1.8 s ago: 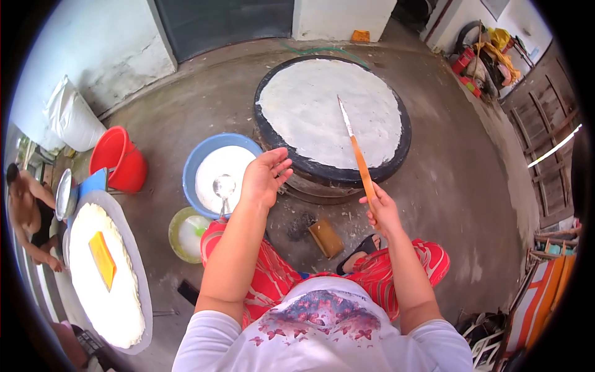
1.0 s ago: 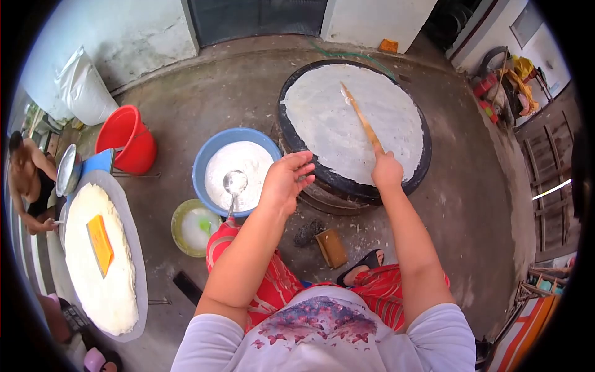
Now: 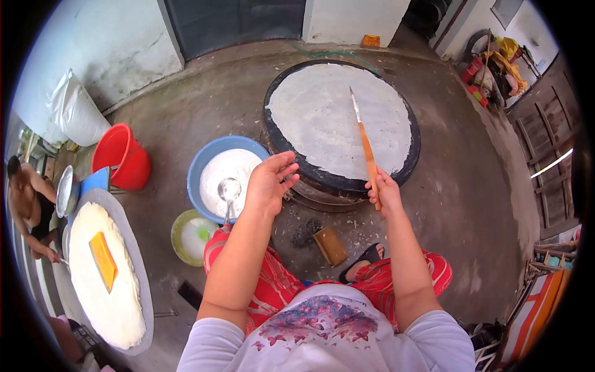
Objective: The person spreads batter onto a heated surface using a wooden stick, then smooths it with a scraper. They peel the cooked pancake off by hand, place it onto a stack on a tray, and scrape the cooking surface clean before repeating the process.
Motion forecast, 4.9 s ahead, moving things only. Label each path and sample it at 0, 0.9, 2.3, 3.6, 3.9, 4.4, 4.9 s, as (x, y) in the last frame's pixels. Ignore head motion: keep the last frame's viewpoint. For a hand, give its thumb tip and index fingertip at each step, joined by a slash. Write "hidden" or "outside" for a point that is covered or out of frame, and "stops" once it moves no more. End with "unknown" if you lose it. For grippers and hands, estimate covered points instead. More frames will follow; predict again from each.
long wooden spreading stick: (365, 146) (381, 151) (271, 178) (252, 181) stops
orange scraper with metal blade: (103, 260) (103, 260) (103, 260) (103, 255) (101, 251) (165, 203) (403, 179)
right hand: (377, 175)/(372, 167) (385, 176)/(382, 168) (305, 199)/(303, 188) (328, 254)/(325, 252) (324, 256)/(321, 253) (301, 245)/(310, 223) (411, 177)/(417, 172)

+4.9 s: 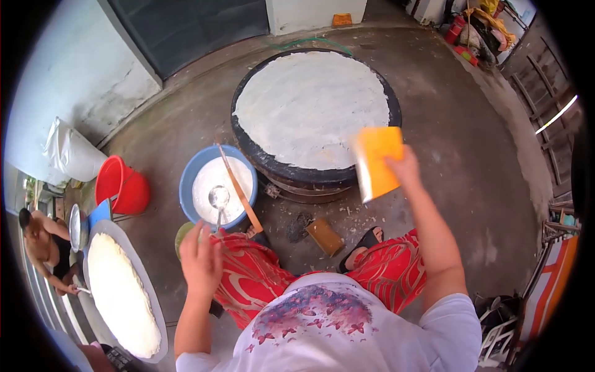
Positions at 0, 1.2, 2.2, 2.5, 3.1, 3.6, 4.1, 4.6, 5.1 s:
orange scraper with metal blade: (377, 162) (347, 44) (278, 198) (309, 178) (369, 170) (316, 223) (305, 220) stops
large thin pancake: (311, 108) (311, 108) (311, 108) (311, 108) (311, 108) (311, 108) (316, 99) (321, 93) (319, 93)
left hand: (215, 246)/(207, 226) (223, 190)/(216, 184) (211, 222)/(204, 213) (210, 248)/(201, 235) (219, 247)/(214, 234) (293, 173)/(298, 146) (301, 132)/(302, 130) (313, 122)/(318, 114) (285, 107)/(287, 102)
right hand: (386, 158)/(394, 151) (362, 49)/(364, 39) (266, 188)/(269, 186) (328, 178)/(329, 167) (369, 174)/(382, 169) (330, 229)/(325, 218) (329, 231)/(323, 221) (326, 228)/(324, 224) (324, 227)/(323, 223)

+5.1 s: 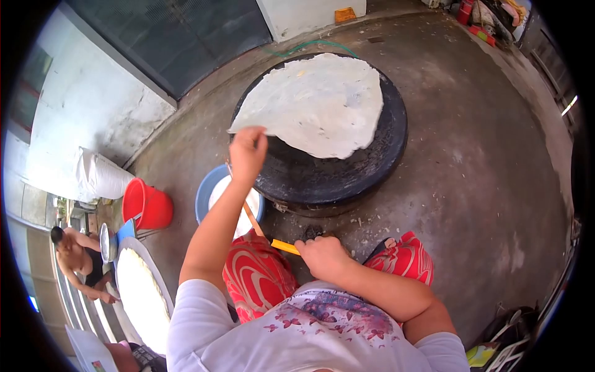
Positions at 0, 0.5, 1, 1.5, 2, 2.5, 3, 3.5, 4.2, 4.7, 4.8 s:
orange scraper with metal blade: (287, 247) (324, 170) (377, 109) (445, 150) (369, 175) (242, 112) (104, 285) (168, 302) (202, 206) (259, 146) (247, 137)
large thin pancake: (314, 104) (315, 95) (309, 78) (315, 147) (289, 140) (186, 161) (93, 243) (152, 302) stops
left hand: (261, 136)/(261, 130) (273, 120)/(273, 117) (268, 85)/(271, 78) (251, 185)/(229, 180) (204, 114)/(204, 113) (83, 189)/(81, 185) (71, 304)/(64, 297) (164, 351)/(161, 349) (160, 341)/(154, 337) (177, 294)/(169, 283) (193, 274)/(188, 265)
right hand: (307, 254)/(306, 250) (337, 183)/(333, 175) (394, 118)/(392, 111) (457, 166)/(453, 155) (376, 128)/(379, 116) (220, 64)/(219, 41) (75, 254)/(70, 253) (144, 280)/(134, 276) (198, 196)/(201, 196) (257, 138)/(260, 117) (247, 128)/(244, 104)

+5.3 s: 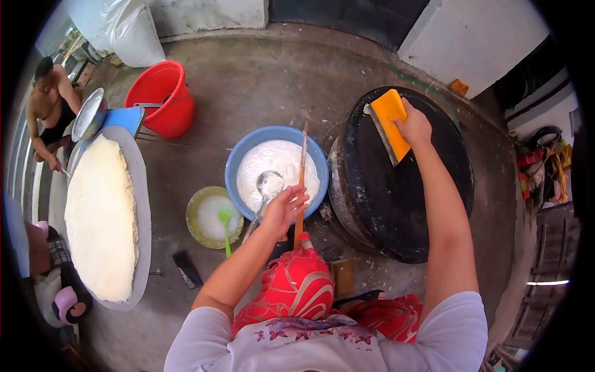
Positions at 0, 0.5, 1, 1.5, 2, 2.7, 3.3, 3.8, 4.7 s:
orange scraper with metal blade: (390, 126) (378, 194) (426, 158) (413, 167) (386, 186) (400, 256) (371, 280) (379, 244) (99, 247)
small pancake scrap: (367, 109) (327, 186) (323, 197) (323, 195) (326, 194) (313, 250) hidden hidden hidden
small pancake scrap: hidden (400, 135) (402, 135) (378, 145) (355, 168) (307, 254) hidden hidden hidden
left hand: (289, 189)/(301, 188) (313, 173)/(326, 171) (317, 183)/(329, 184) (316, 182)/(328, 182) (316, 180)/(329, 180) (265, 238)/(328, 232) unknown
right hand: (398, 121)/(406, 98) (396, 194)/(400, 164) (437, 154)/(446, 133) (425, 166)/(433, 141) (400, 185)/(406, 157) (410, 260)/(424, 238) (387, 285)/(403, 262) (399, 276)/(385, 250) (249, 304)/(243, 284)

